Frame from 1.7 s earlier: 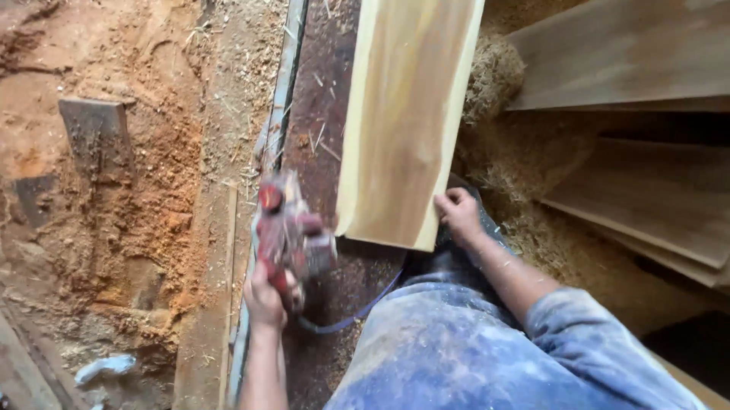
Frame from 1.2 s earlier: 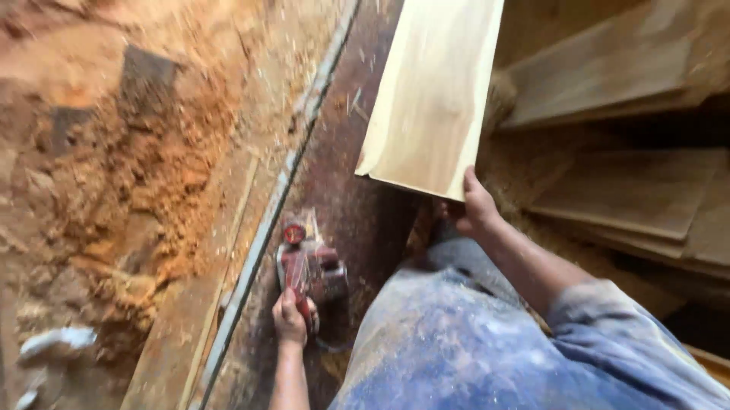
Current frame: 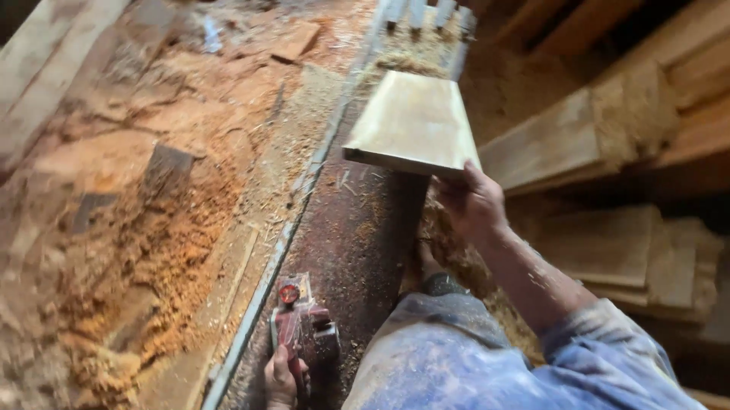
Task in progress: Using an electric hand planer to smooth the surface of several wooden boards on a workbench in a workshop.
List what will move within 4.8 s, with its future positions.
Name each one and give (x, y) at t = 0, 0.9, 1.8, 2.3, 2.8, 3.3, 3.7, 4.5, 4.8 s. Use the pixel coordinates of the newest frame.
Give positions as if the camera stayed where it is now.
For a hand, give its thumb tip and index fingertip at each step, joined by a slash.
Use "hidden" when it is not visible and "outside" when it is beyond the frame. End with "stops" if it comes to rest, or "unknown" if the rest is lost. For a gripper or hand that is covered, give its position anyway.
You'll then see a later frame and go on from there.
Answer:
red electric hand planer: (301, 330) (295, 325) (297, 332) (297, 335) (299, 335) (300, 333) (301, 329) (400, 244) (413, 265)
pale-edged wooden board: (415, 117) (445, 118) (405, 117) (389, 107) (394, 100) (409, 122) (411, 171) (398, 163) (398, 163)
right hand: (465, 162)/(452, 161) (516, 146)/(503, 145) (403, 180)/(421, 163) (387, 177)/(404, 127) (383, 147)/(394, 89) (404, 158)/(421, 141) (445, 231)/(437, 251) (442, 240)/(443, 245) (497, 290)/(500, 298)

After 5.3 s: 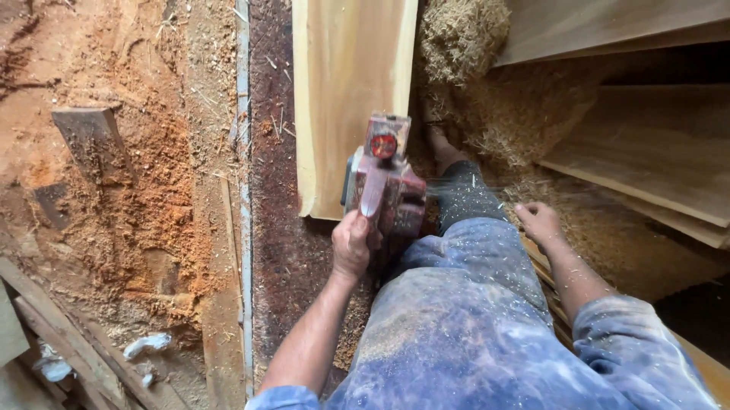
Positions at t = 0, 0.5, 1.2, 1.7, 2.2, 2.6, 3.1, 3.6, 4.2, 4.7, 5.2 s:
red electric hand planer: (383, 184) (386, 51) (385, 172) (387, 83) outside (280, 243) (294, 300) (290, 297) (291, 291) (297, 293) (298, 282)
pale-edged wooden board: (354, 82) (354, 82) (354, 82) (354, 82) (354, 82) (354, 82) (331, 85) (297, 61) (314, 79) (331, 98) (382, 143)
left hand: (364, 217)/(373, 229) (372, 49)/(378, 69) (364, 186)/(377, 212) (361, 84)/(371, 114) outside (240, 279)/(279, 288) (264, 353)/(288, 346) (260, 355)/(288, 346) (262, 347)/(288, 339) (265, 346)/(277, 334) (265, 257)/(227, 236)
right hand: (517, 207)/(525, 210) (528, 206)/(533, 213) (527, 207)/(533, 213) (528, 200)/(532, 206) (540, 173)/(541, 180) (417, 182)/(416, 187) (379, 210)/(370, 221) (342, 233)/(344, 216) (322, 250)/(345, 208) (385, 270)/(396, 229) (476, 269)/(475, 230)

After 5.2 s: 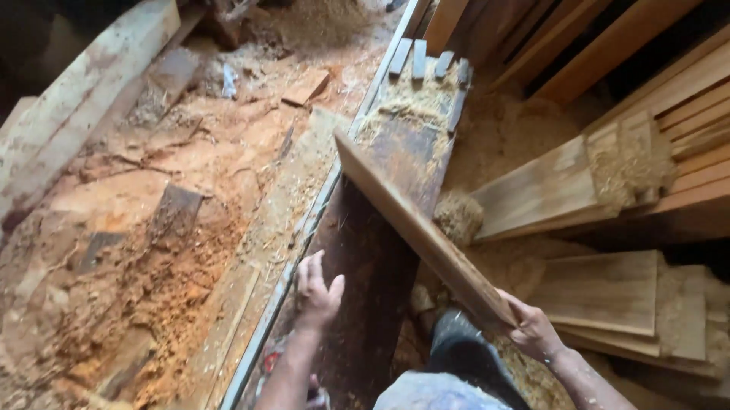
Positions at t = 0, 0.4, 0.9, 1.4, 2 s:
pale-edged wooden board: (422, 237) (417, 244) (401, 243) (379, 222) (407, 244)
left hand: (339, 277)/(319, 252) (334, 220)/(349, 199) unknown
right hand: (496, 326)/(493, 290) (517, 283)/(510, 259) (499, 179)/(486, 170) (408, 244)/(396, 218) (412, 351)/(395, 318)

